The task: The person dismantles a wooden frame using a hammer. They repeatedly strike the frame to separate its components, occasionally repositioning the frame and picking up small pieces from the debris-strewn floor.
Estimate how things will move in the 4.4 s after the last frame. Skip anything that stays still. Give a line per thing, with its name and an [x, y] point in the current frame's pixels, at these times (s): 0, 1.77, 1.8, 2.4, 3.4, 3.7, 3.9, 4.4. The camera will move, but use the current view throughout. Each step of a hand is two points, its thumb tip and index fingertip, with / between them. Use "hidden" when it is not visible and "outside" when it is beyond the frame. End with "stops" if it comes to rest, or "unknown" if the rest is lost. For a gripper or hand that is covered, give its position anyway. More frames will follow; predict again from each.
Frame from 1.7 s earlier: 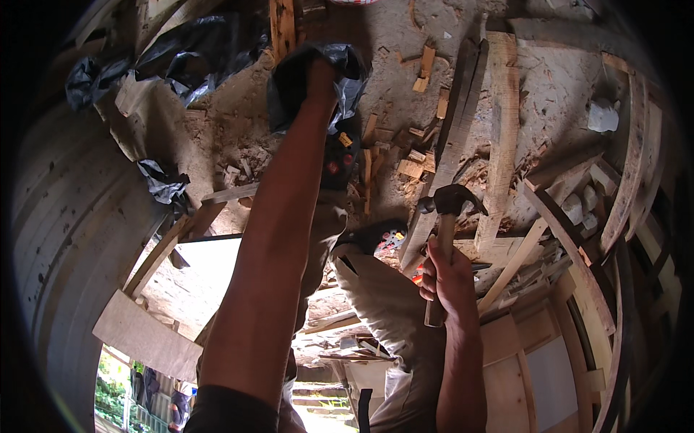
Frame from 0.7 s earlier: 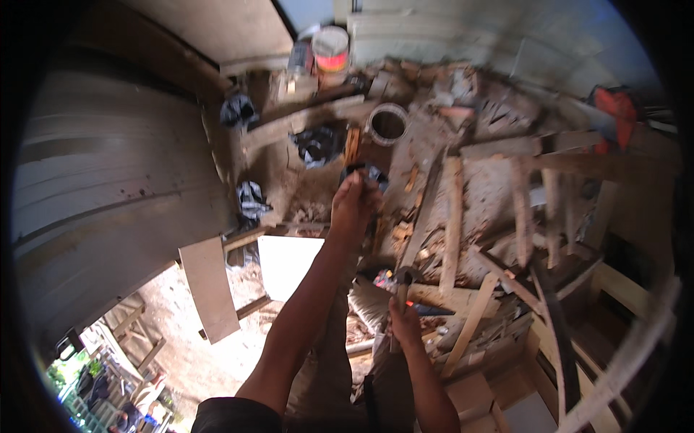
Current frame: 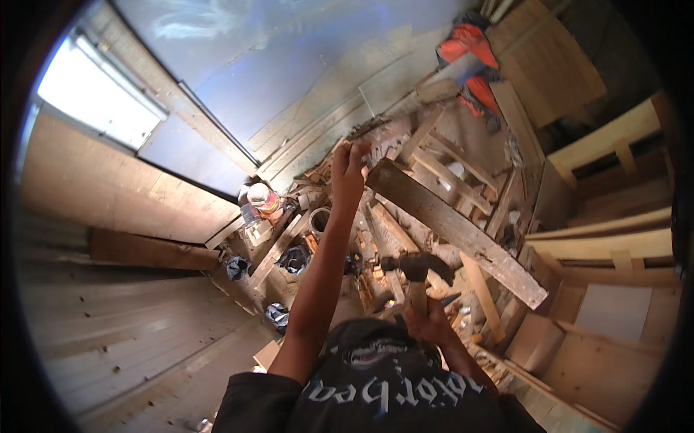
claw hammer with wooden handle: [416, 281] [430, 167] [430, 167] [430, 163] [385, 233] [382, 236] [382, 232] [385, 238]
chair-like wooden frame: [450, 211] [451, 244] [451, 243] [451, 235] [452, 229] stops
left hand: [356, 145]/[366, 147] [377, 182]/[378, 175] [376, 182]/[377, 174] [376, 183]/[379, 174] [383, 194]/[388, 179] stops
right hand: [405, 308]/[406, 312] [403, 181]/[406, 186] [403, 180]/[406, 186] [405, 173]/[408, 179] [386, 254]/[397, 242] [382, 263]/[392, 246] [381, 253]/[392, 245] [384, 260]/[392, 248]

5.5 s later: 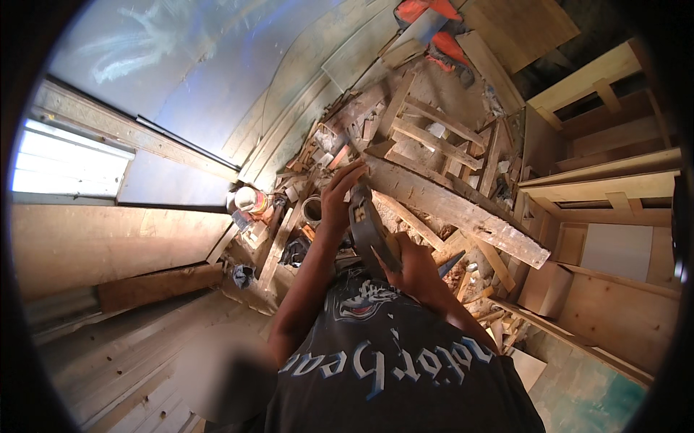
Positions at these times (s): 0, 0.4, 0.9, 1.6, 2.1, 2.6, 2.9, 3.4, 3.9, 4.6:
claw hammer with wooden handle: [373, 227] [394, 229] [381, 231] [374, 266] [378, 218] [427, 205] [434, 191] [435, 188] [390, 217] [359, 247]
left hand: [365, 186]/[365, 168] [357, 151]/[373, 151] [361, 154]/[368, 146] [359, 155]/[367, 148] [358, 151]/[368, 146] [362, 160]/[372, 149] [375, 180]/[374, 153] [365, 174]/[372, 158] [372, 172]/[372, 155] [372, 170]/[373, 155]
right hand: [383, 259]/[389, 241] [387, 253]/[396, 236] [387, 255]/[393, 233] [375, 271]/[386, 252] [386, 246]/[395, 234] [409, 219]/[415, 202] [417, 205]/[425, 187] [420, 202]/[425, 187] [388, 238]/[399, 226] [373, 263]/[385, 244]

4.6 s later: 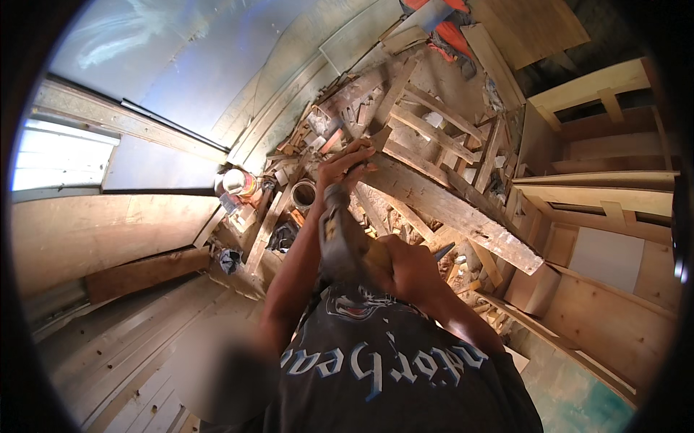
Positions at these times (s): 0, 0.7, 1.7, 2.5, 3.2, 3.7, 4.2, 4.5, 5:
claw hammer with wooden handle: [352, 249] [380, 228] [371, 253] [366, 263] [372, 240] [389, 228] [418, 215] [393, 214] [376, 214]
left hand: [370, 165]/[372, 149] [348, 140]/[371, 136] [358, 139]/[375, 147] [356, 138]/[374, 146] [356, 136]/[372, 146] [356, 130]/[376, 138] [372, 171]/[367, 136] [371, 164]/[367, 136] [371, 171]/[367, 139]
right hand: [367, 266]/[380, 247] [383, 254]/[394, 243] [382, 267]/[391, 249] [379, 272]/[390, 255] [382, 253]/[389, 241] [392, 248]/[403, 238] [405, 236]/[411, 221] [390, 240]/[399, 229] [383, 237]/[393, 223]

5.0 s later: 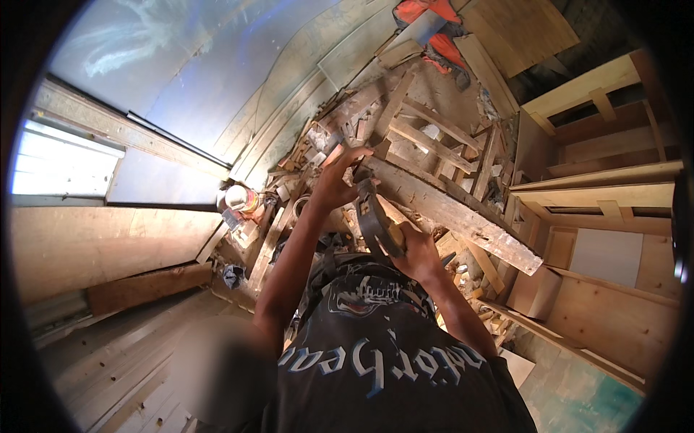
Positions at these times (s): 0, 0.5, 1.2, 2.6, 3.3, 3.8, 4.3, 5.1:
claw hammer with wooden handle: [380, 223] [382, 229] [383, 230] [377, 220] [385, 208] [353, 269] [389, 197] [372, 214]
left hand: [373, 182]/[368, 152] [348, 154]/[367, 157] [360, 151]/[371, 148] [345, 142]/[368, 139] stops
right hand: [387, 245]/[396, 232] [388, 253]/[396, 237] [387, 247]/[397, 238] [383, 239]/[402, 231] [396, 227]/[407, 225] [374, 268]/[380, 254] [398, 225]/[400, 226] [377, 231]/[394, 226]

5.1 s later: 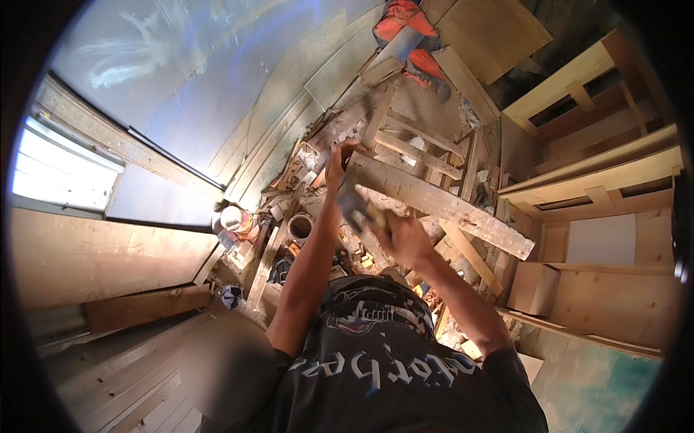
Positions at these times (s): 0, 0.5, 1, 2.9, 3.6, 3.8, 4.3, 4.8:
claw hammer with wooden handle: [364, 213] [351, 251] [372, 188] [435, 294] [459, 303] [464, 303] [469, 287] [458, 296]
chair-like wooden frame: [430, 182] [426, 183] [421, 183] [400, 180] [394, 179] [390, 181] stops
left hand: [337, 148]/[358, 143] [326, 148]/[351, 143] [317, 146]/[345, 138] [411, 204]/[437, 184] [455, 192]/[423, 189] [453, 193]/[421, 190] [430, 168]/[419, 166] [421, 169]/[409, 165]
right hand: [371, 228]/[386, 224] [365, 251]/[374, 234] [376, 214]/[394, 206] [426, 302]/[429, 313] [455, 311]/[456, 316] [460, 315]/[457, 319] [461, 300]/[458, 305] [454, 312]/[453, 305]

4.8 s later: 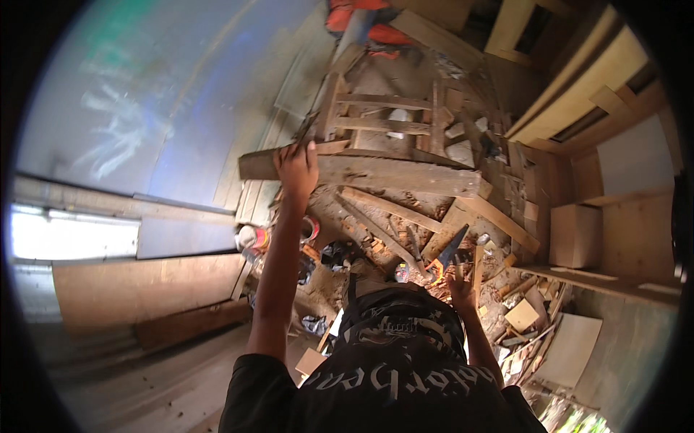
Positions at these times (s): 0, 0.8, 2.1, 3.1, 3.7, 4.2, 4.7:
claw hammer with wooden handle: [455, 266] [451, 278] [464, 305] [400, 256] [357, 240] [372, 258] [378, 260]
chair-like wooden frame: [374, 160] [374, 167] [385, 158] [400, 142] stops
left hand: [315, 147]/[310, 147] [328, 144]/[330, 140] [313, 156]/[319, 155] [324, 279]/[324, 279] [334, 240]/[334, 241] [344, 244]/[343, 242] [344, 242]/[341, 239]
right hand: [453, 286]/[451, 278] [446, 292]/[445, 298] [458, 313]/[463, 324] [398, 261]/[401, 268] [359, 242]/[357, 247] [373, 262]/[372, 266] [376, 265]/[376, 269]

